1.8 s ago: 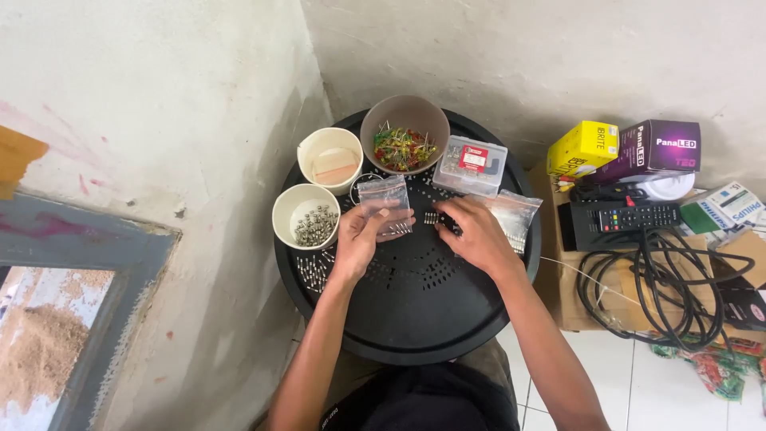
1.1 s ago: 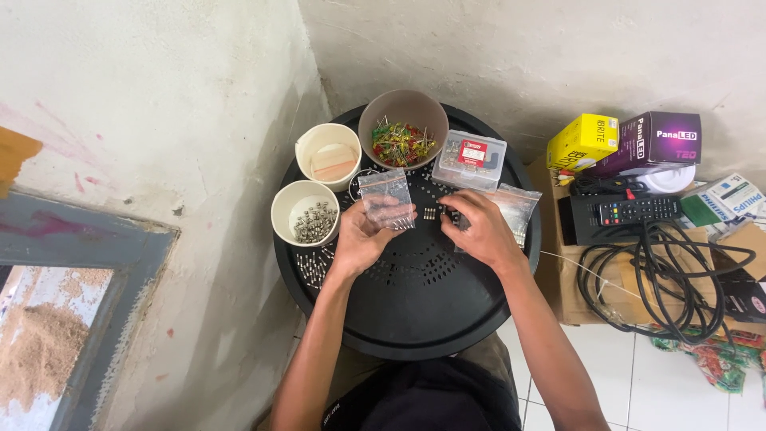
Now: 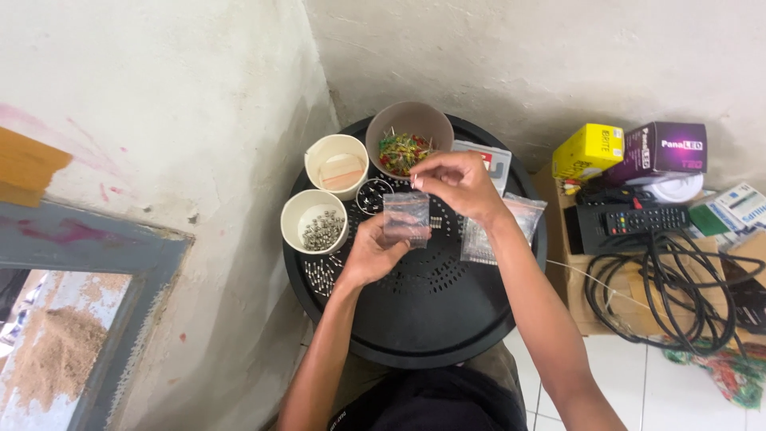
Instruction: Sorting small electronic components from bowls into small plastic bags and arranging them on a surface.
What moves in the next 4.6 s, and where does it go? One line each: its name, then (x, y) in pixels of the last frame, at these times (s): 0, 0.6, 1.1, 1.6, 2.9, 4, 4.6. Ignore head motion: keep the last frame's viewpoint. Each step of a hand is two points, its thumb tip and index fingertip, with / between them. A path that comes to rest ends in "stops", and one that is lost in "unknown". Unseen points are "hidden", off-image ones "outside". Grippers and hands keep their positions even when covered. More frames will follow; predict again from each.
small glass fuse: (414, 180) (409, 204) (403, 212) (403, 212) hidden hidden hidden
left hand: (410, 243)/(417, 223) (415, 227)/(420, 225) (415, 221)/(420, 228) (414, 221)/(417, 226) (408, 233)/(412, 217) (400, 227)/(413, 216) (400, 225)/(409, 218)
right hand: (419, 185)/(413, 172) (414, 206)/(410, 199) (409, 216)/(404, 209) (407, 214)/(404, 210) (418, 217)/(413, 194) (421, 206)/(419, 170) (420, 207)/(417, 172)

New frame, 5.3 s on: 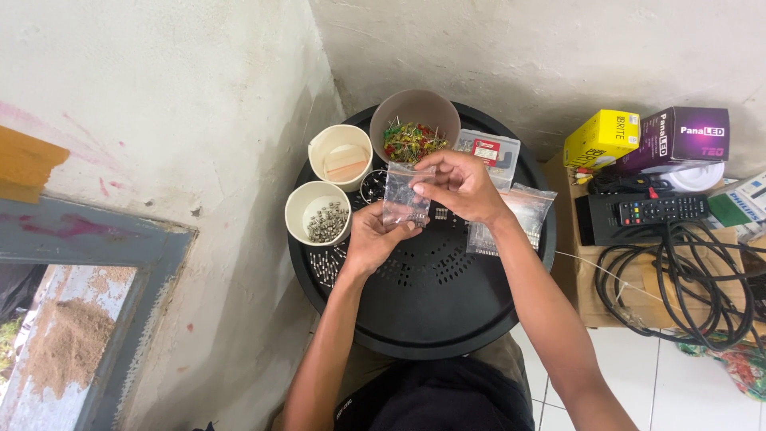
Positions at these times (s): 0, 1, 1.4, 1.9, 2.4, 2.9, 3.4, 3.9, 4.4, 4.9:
small glass fuse: (445, 214) (445, 214) (445, 214) (445, 214) (445, 214) (445, 214) (445, 214) (443, 212) (450, 207) (447, 185)
left hand: (415, 225)/(412, 208) (402, 236)/(426, 209) (406, 225)/(422, 205) (405, 214)/(425, 206) (406, 211)/(425, 204) (401, 210)/(419, 204) (400, 210)/(418, 203) (399, 212)/(417, 204) (402, 213)/(421, 207) (406, 215)/(424, 206)
right hand: (422, 192)/(420, 171) (411, 197)/(407, 183) (411, 200)/(406, 185) (413, 194)/(408, 182) (413, 190)/(410, 183) (420, 179)/(428, 173) (446, 221)/(442, 201) (443, 222)/(441, 201) (447, 212)/(447, 200) (444, 188)/(445, 181)

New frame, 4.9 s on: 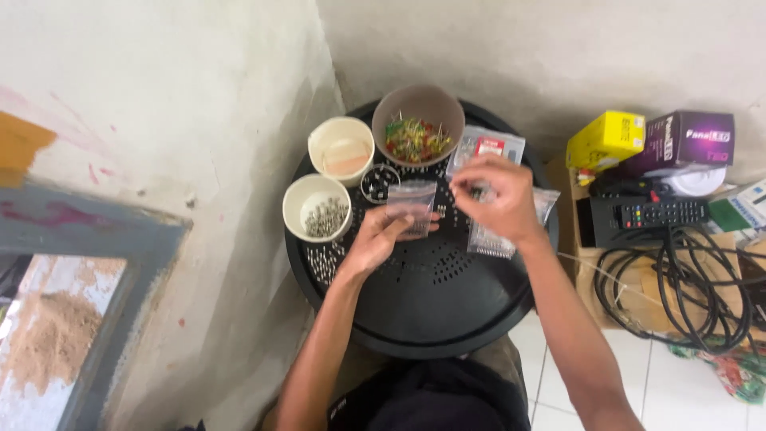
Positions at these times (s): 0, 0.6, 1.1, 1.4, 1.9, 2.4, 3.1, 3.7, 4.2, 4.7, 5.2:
small glass fuse: (454, 187) (422, 174) (416, 193) (413, 201) (410, 203) (407, 200) (409, 196) (411, 197) hidden hidden hidden
left hand: (411, 216)/(429, 207) (409, 209)/(431, 202) (409, 209)/(425, 205) (409, 210)/(423, 210) (409, 209)/(422, 214) (402, 202)/(417, 207) (407, 221)/(421, 206) stops
right hand: (450, 190)/(452, 183) (426, 176)/(423, 167) (424, 195)/(419, 187) (418, 204)/(414, 198) (415, 206)/(410, 201) (413, 208)/(407, 200) (418, 195)/(414, 190) (422, 198)/(416, 190) (418, 202)/(417, 189) (418, 198)/(416, 171) (420, 190)/(419, 166)

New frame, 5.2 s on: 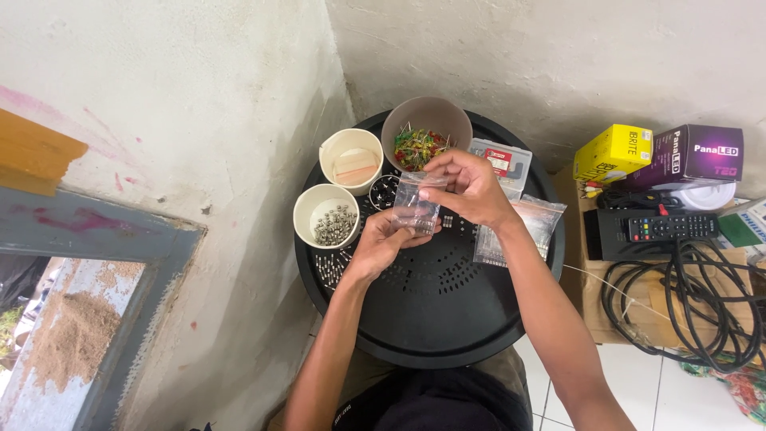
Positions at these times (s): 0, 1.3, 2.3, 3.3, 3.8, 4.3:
left hand: (414, 230)/(428, 210) (412, 217)/(424, 213) (403, 208)/(420, 212) (404, 213)/(420, 210) (404, 215)/(416, 209) (400, 211)/(411, 202)
right hand: (426, 196)/(426, 172) (424, 216)/(414, 162) (421, 215)/(413, 160) (420, 207)/(421, 157) stops

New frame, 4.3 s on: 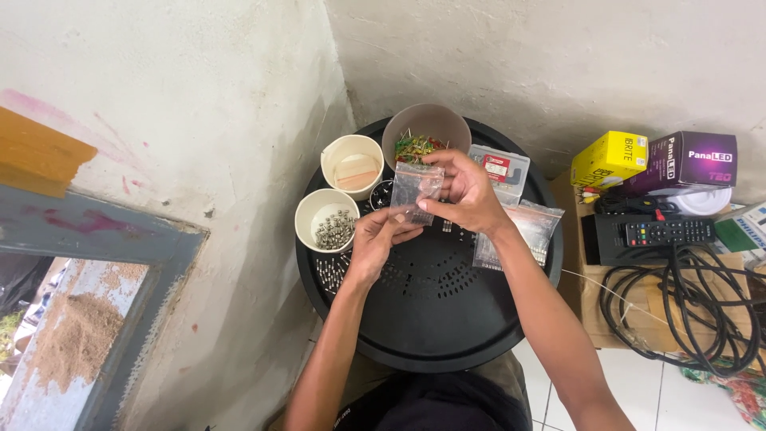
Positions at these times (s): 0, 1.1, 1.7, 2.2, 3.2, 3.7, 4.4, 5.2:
right hand: (423, 208)/(426, 160) (422, 208)/(428, 160) (419, 211)/(421, 167) (422, 198)/(421, 179) (446, 183)/(444, 175) (448, 236)/(445, 217) (449, 235)/(446, 213) (454, 231)/(448, 210)

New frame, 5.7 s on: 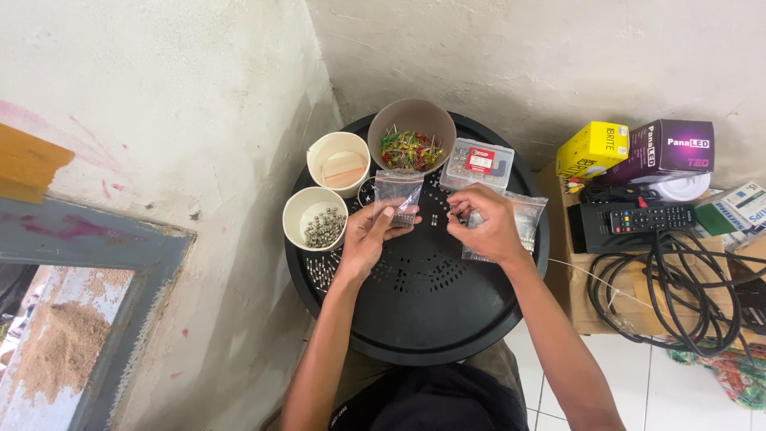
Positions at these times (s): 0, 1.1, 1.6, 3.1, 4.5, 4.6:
small clear zip bag of fuses: (397, 199) (399, 199) (401, 200) (409, 210) (405, 223) (405, 224)
small glass fuse: (450, 212) (449, 163) (448, 176) (434, 177) (414, 204) (412, 204)
left hand: (389, 207)/(404, 198) (390, 209)/(405, 200) (390, 208)/(406, 200) (399, 216)/(413, 207) (407, 217)/(408, 217) (408, 216)/(409, 214)
right hand: (448, 217)/(449, 202) (458, 160)/(457, 151) (452, 180)/(458, 175) (439, 176)/(440, 164) (421, 206)/(419, 196) (418, 207)/(418, 197)

